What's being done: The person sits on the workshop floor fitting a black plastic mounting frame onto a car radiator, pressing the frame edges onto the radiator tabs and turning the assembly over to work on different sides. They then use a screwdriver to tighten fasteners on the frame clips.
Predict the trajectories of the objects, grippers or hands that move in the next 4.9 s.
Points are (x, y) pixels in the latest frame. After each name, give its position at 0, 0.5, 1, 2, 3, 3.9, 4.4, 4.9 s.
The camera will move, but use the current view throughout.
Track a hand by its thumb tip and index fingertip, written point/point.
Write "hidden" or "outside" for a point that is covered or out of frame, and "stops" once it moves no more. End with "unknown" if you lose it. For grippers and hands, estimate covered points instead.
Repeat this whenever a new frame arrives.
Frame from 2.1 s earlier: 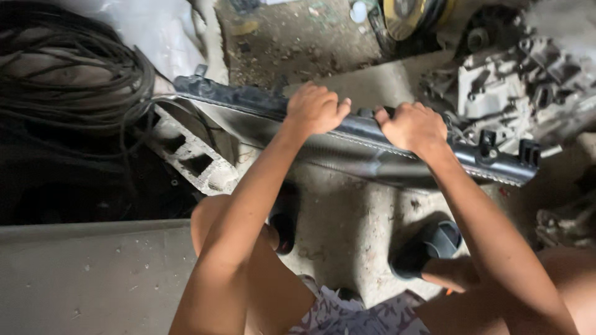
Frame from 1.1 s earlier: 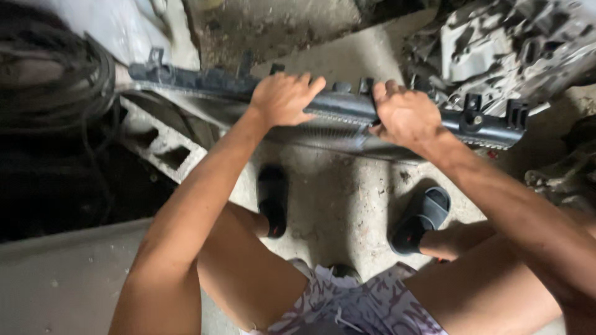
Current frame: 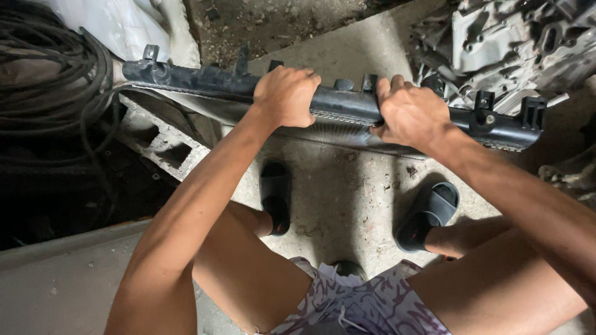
car radiator with black plastic tank: (331, 114) (328, 111) (308, 110) (307, 111) (336, 127) (350, 131) (336, 136) (330, 140)
left hand: (306, 114)/(307, 90) (309, 115)/(315, 84) (318, 116)/(322, 85) (318, 117)/(318, 87) (363, 147)/(375, 120) (355, 163)/(366, 148) (365, 142)/(376, 121) (359, 154)/(367, 128)
right hand: (376, 132)/(393, 93) (378, 127)/(395, 86) (488, 70)/(511, 58) (514, 81)/(504, 108) (488, 176)/(496, 174) (493, 197)/(498, 181) (499, 208)/(504, 193) (506, 206)/(510, 189)

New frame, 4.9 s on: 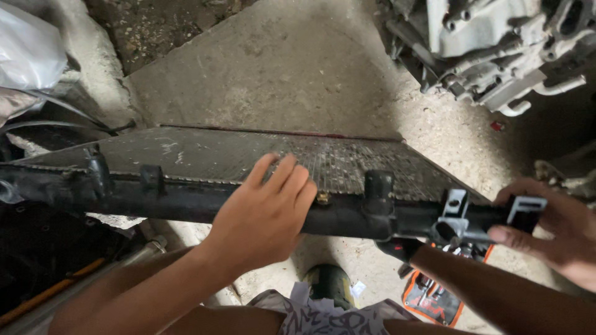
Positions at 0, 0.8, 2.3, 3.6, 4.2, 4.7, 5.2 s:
car radiator with black plastic tank: (270, 181) (245, 159) (265, 191) (261, 187) (271, 173) stops
orange-handled pliers: (422, 284) (422, 284) hidden (467, 233) (495, 223) (463, 214) (465, 216)
left hand: (300, 221)/(305, 187) (350, 197)/(347, 141) (343, 186)/(330, 141) (451, 200)/(440, 147) (434, 171)/(447, 129) (429, 164)/(437, 134) (431, 167)/(443, 135)
right hand: (495, 239)/(501, 211) (493, 170)/(502, 171) (435, 268)/(454, 280) (439, 229)/(439, 218) (468, 221)/(465, 214) (438, 217)/(435, 201) (437, 218)/(435, 204)

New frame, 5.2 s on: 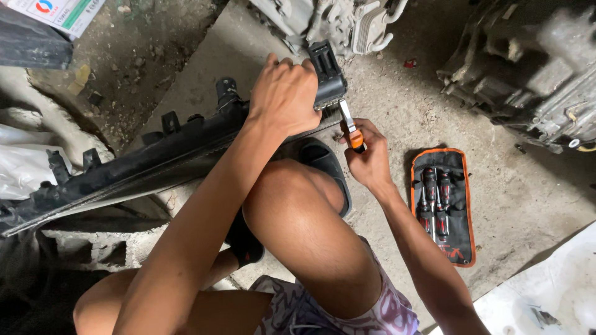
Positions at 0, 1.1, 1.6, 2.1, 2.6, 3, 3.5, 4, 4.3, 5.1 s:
orange-handled pliers: (354, 133) (352, 133) (353, 135) (353, 130) (359, 135) (369, 141) (382, 111) (375, 134) (382, 133) (398, 128)
left hand: (308, 108)/(300, 80) (299, 104)/(301, 84) (299, 107)/(303, 89) (303, 107)/(307, 92) (306, 110)/(310, 96) (302, 108)/(308, 97) (304, 107)/(308, 91) (305, 110)/(304, 91) (300, 112)/(300, 94) (303, 113)/(298, 94)
right hand: (354, 151)/(343, 139) (357, 146)/(349, 134) (352, 146)/(346, 131) (347, 131)/(337, 129) (353, 142)/(349, 141) (372, 158)/(362, 140) (390, 132)/(385, 99) (394, 160)/(358, 144) (387, 163)/(365, 141) (367, 167)/(395, 110)

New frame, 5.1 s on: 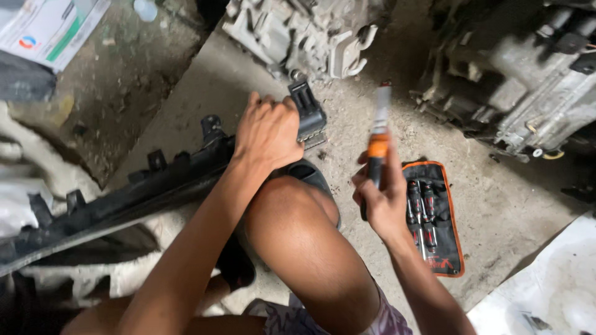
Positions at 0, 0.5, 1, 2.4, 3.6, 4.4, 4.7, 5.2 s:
orange-handled pliers: (377, 147) (361, 150) (342, 158) (348, 142) (372, 130) (349, 141) (345, 140) (362, 141)
right hand: (352, 185)/(373, 131) (351, 185)/(358, 142) (354, 188)/(357, 148) (353, 178)/(351, 119) (356, 174)/(358, 123) (349, 177)/(349, 125) (354, 180)/(356, 120) (349, 182)/(357, 126)

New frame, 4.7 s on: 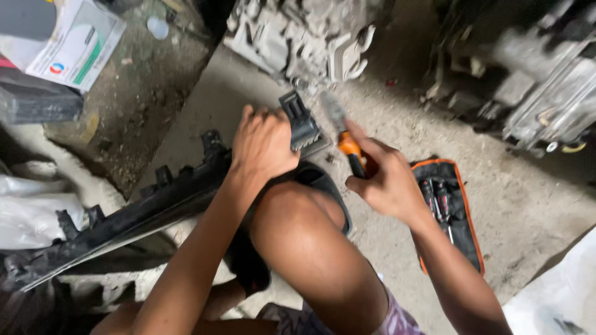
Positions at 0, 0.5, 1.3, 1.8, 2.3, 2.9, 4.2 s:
orange-handled pliers: (347, 142) (361, 145) (376, 211) (376, 211) (367, 196) hidden (371, 218)
left hand: (291, 148)/(278, 127) (292, 147)/(279, 127) (305, 149)/(283, 114) (285, 130)/(283, 123) (293, 123)/(278, 94) (201, 207)/(146, 166) (173, 199)/(164, 170)
right hand: (354, 183)/(352, 124) (350, 185)/(354, 129) (377, 230)/(375, 224) (375, 226)/(372, 213) (371, 208)/(374, 198) (386, 158)/(406, 140) (228, 183)/(212, 146)

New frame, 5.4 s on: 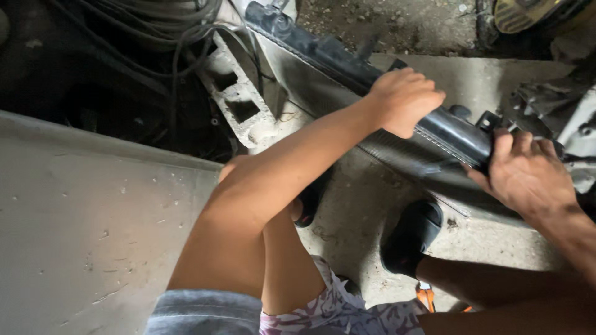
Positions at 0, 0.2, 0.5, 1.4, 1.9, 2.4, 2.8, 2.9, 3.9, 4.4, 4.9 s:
car radiator with black plastic tank: (400, 130) (402, 132) (403, 133) (391, 120) (390, 121) (391, 120) (391, 122) (392, 122) (388, 117) (391, 117) (383, 114)
left hand: (409, 121)/(439, 96) (409, 121)/(434, 100) (413, 120)/(434, 99) outside/(270, 6) outside/(279, 1) outside outside/(274, 1) outside/(274, 5) outside/(272, 11) unknown
right hand: (469, 172)/(513, 139) (474, 172)/(517, 145) (458, 163)/(517, 100) (433, 148)/(467, 118) (441, 153)/(480, 122) (443, 153)/(479, 122) (440, 155)/(478, 119) (439, 154)/(475, 122) (408, 69)/(434, 109) (412, 68)/(436, 103) (389, 114)/(427, 97)

